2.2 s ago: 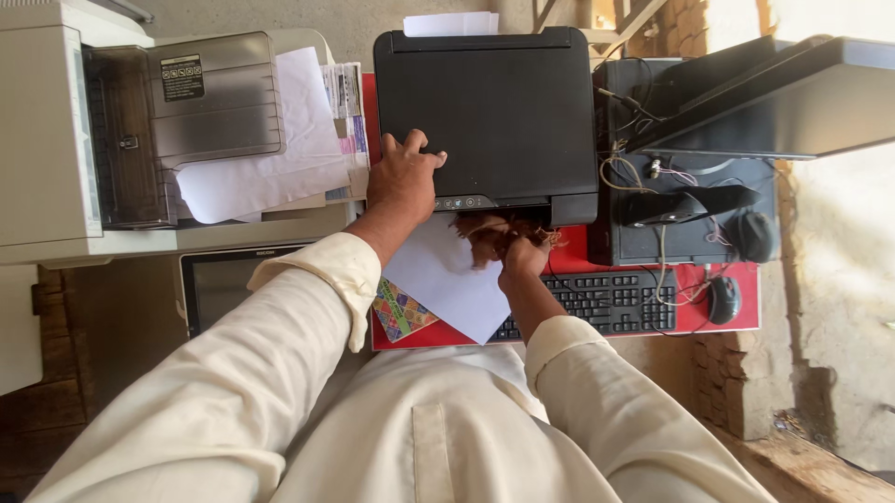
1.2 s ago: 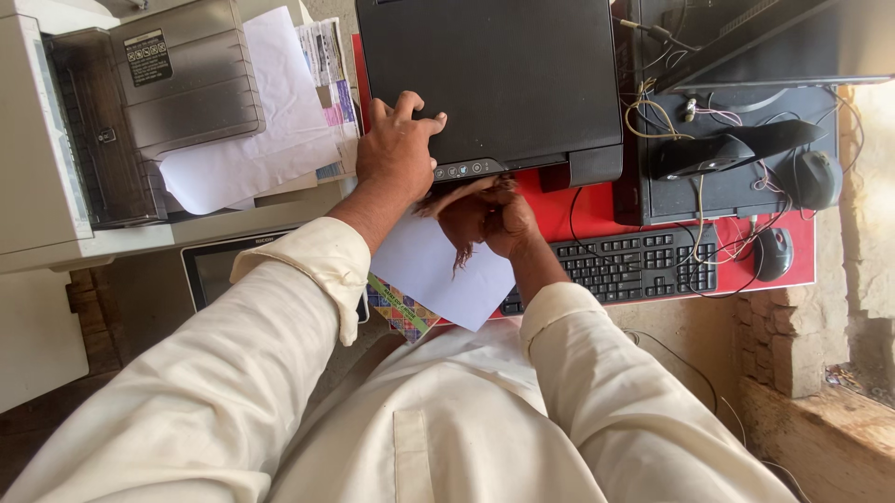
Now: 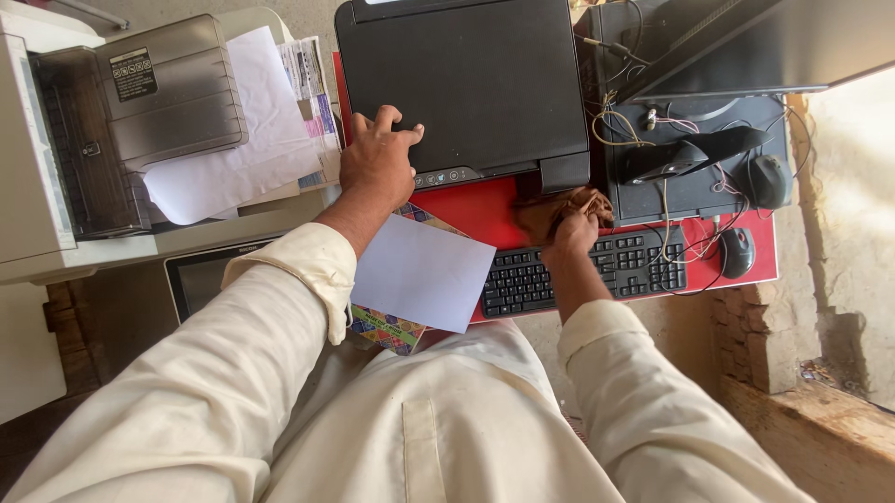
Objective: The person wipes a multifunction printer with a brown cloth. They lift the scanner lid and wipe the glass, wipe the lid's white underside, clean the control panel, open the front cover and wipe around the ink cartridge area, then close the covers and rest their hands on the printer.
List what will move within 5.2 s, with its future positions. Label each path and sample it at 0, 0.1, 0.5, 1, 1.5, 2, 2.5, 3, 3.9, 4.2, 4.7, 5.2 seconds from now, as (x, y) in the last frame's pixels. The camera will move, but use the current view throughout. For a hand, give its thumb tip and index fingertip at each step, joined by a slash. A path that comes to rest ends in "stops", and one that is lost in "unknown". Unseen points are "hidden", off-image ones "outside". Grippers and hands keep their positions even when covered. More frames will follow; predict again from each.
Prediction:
brown cloth: (558, 212) (550, 212) (545, 210) (541, 210) (544, 214) (547, 63) (457, 70) (499, 74) (497, 68) (499, 41) (482, 39) (473, 40)
left hand: (407, 173)/(420, 136) (409, 173)/(422, 137) (409, 175)/(419, 137) (406, 176)/(416, 137) (405, 179)/(416, 140) (401, 180)/(415, 140) (397, 178)/(413, 146) (379, 12)/outside (417, 3)/outside outside outside (405, 4)/outside
right hand: (558, 201)/(556, 186) (554, 195)/(551, 181) (565, 185)/(557, 185) (552, 187)/(557, 177) (565, 193)/(575, 188) (528, 90)/(541, 46) (450, 104)/(438, 59) (485, 108)/(485, 63) (492, 90)/(493, 58) outside outside outside

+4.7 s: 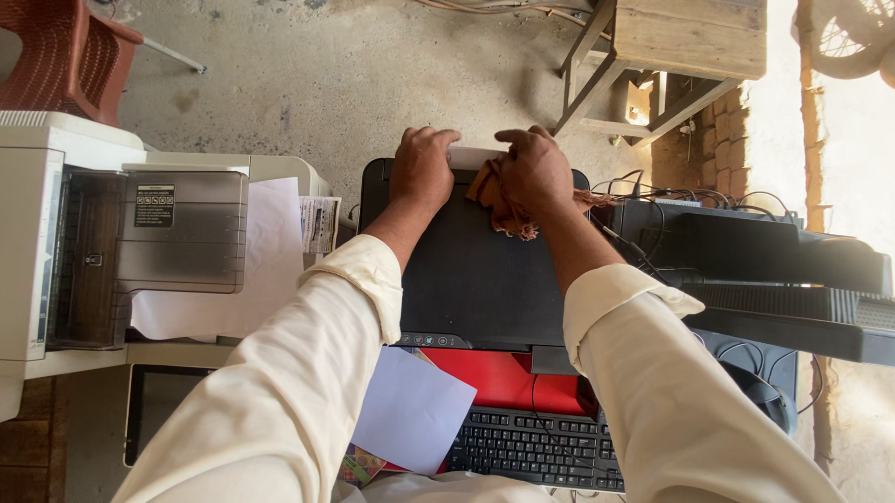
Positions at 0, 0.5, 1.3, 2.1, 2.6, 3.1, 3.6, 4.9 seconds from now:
brown cloth: (503, 200) (493, 202) (502, 253) (480, 314) (510, 390) (523, 434) (537, 441) (502, 402)
black scanner lid with white underside: (474, 254) (474, 254) (474, 254) (474, 254) (474, 254) (462, 292) (470, 298) (494, 222)
left hand: (441, 151)/(454, 138) (436, 154)/(450, 135) (448, 285)/(430, 215) (440, 286)/(428, 216) (448, 353)/(444, 300) (461, 361)/(462, 341) (488, 341)/(495, 332) (438, 218)/(471, 173)
right hand: (503, 159)/(498, 143) (495, 160)/(495, 133) (490, 265)/(500, 237) (475, 325)/(481, 290) (508, 396)/(503, 371) (526, 451)/(525, 418) (541, 460)/(545, 425) (494, 393)/(520, 375)

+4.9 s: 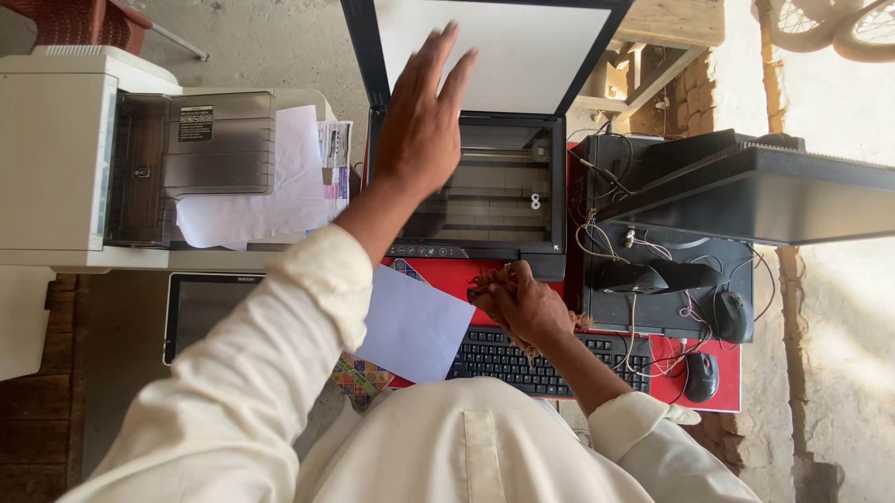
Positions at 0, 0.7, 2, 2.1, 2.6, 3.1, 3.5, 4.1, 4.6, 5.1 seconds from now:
brown cloth: (501, 299) (478, 289) (477, 289) (469, 310) (494, 327) (483, 282) (487, 287) (487, 285) (496, 327) (458, 319)
black scanner lid with white underside: (485, 49) (459, 94) stops
printer scanner unit with glass and control panel: (471, 184) (471, 184) (471, 184) (471, 184) (471, 184) (466, 178) (465, 182) (465, 178) (464, 177) (478, 216)
left hand: (439, 106)/(465, 54) (465, 249)/(447, 199) (465, 245)/(447, 195) (466, 246)/(448, 194) (438, 251)/(421, 221) (420, 238)/(431, 244) (418, 237)/(431, 242) (416, 238)/(429, 242) (407, 238)/(423, 244) (435, 299)/(433, 291)
right hand: (494, 288)/(515, 278) (477, 242)/(457, 270) (466, 257)/(451, 274) (464, 264)/(445, 277) (486, 287)/(470, 305) (490, 239)/(472, 257) (488, 242)/(473, 254) (490, 246)/(471, 258) (495, 285)/(476, 301) (466, 303)/(474, 288)

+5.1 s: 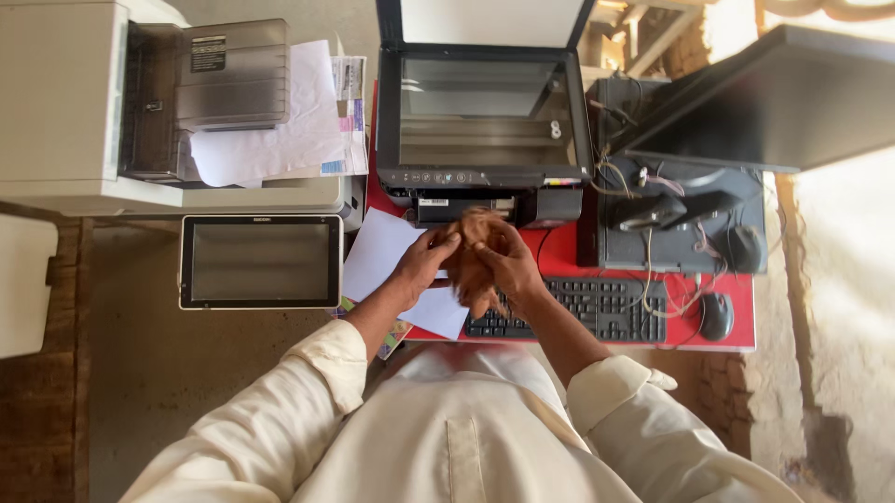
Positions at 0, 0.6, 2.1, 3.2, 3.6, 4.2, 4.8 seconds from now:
brown cloth: (475, 261) (462, 252) (466, 221) (460, 223) (430, 216) (433, 221) (430, 225)
left hand: (453, 241)/(448, 238) (437, 248)/(435, 243) (435, 227)/(399, 201) stops
right hand: (484, 243)/(491, 230) (469, 282)/(498, 246) (437, 210)/(445, 189) (439, 209)/(441, 190) (426, 211)/(427, 200) (430, 208)/(450, 194) (417, 201)/(443, 188)

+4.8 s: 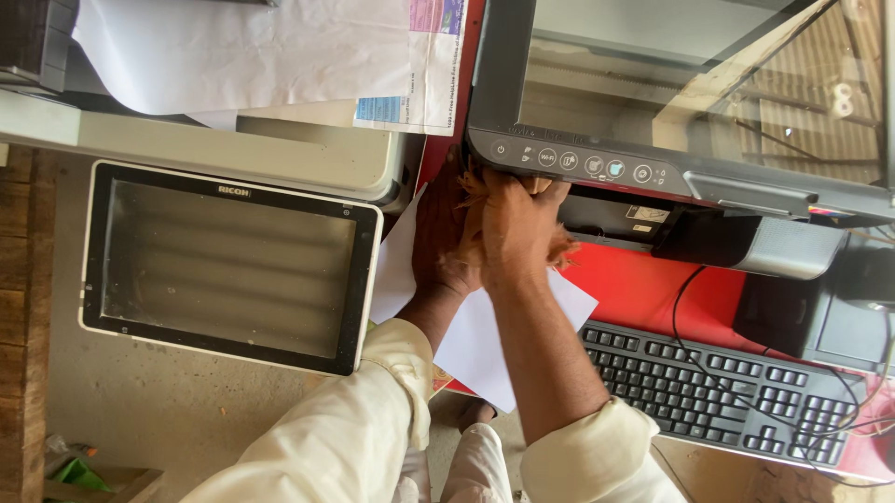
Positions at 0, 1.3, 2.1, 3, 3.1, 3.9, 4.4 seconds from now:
brown cloth: (503, 217) (507, 207) (500, 204) (580, 289) (609, 308) (742, 291) (671, 369)
black ink tank cover: (783, 247) (783, 247) (783, 247) (783, 247) (783, 247) (848, 234) (862, 329)
right hand: (489, 168)/(541, 149) (498, 153)/(537, 142) (492, 146)/(537, 134) (592, 285)/(619, 269) (641, 302)/(669, 293) (743, 239)/(840, 258) (677, 326)/(749, 343)

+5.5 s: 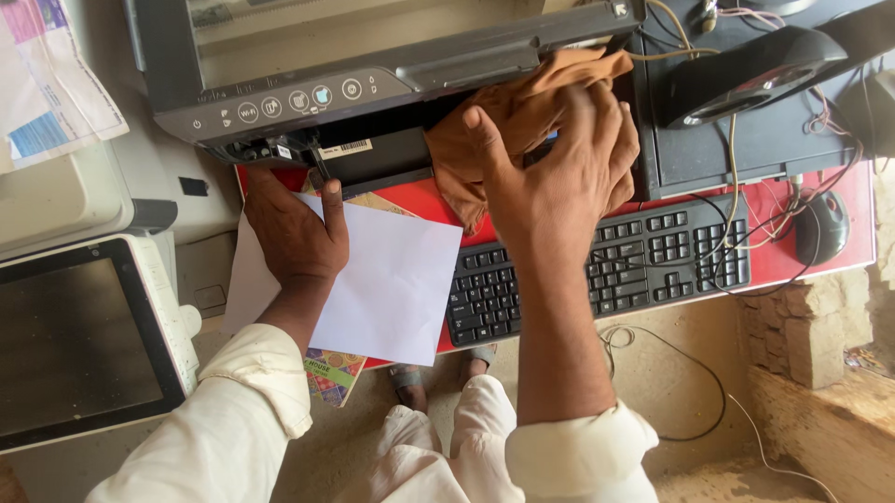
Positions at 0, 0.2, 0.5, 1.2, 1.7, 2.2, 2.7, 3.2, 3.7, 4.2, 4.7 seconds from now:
brown cloth: (515, 123) (512, 125) (504, 136) (497, 146) (512, 142) (482, 137) (505, 143) (513, 139) (483, 128) (527, 139) (490, 166)
right hand: (472, 120)/(574, 86) (485, 133)/(565, 91) (489, 110)/(568, 58) (530, 116)/(558, 74) (558, 153)/(543, 110) (518, 124)/(525, 106) (539, 119)/(551, 97) (543, 127)/(542, 110) (494, 150)/(492, 102) (553, 128)/(574, 81) (512, 115)/(527, 95)

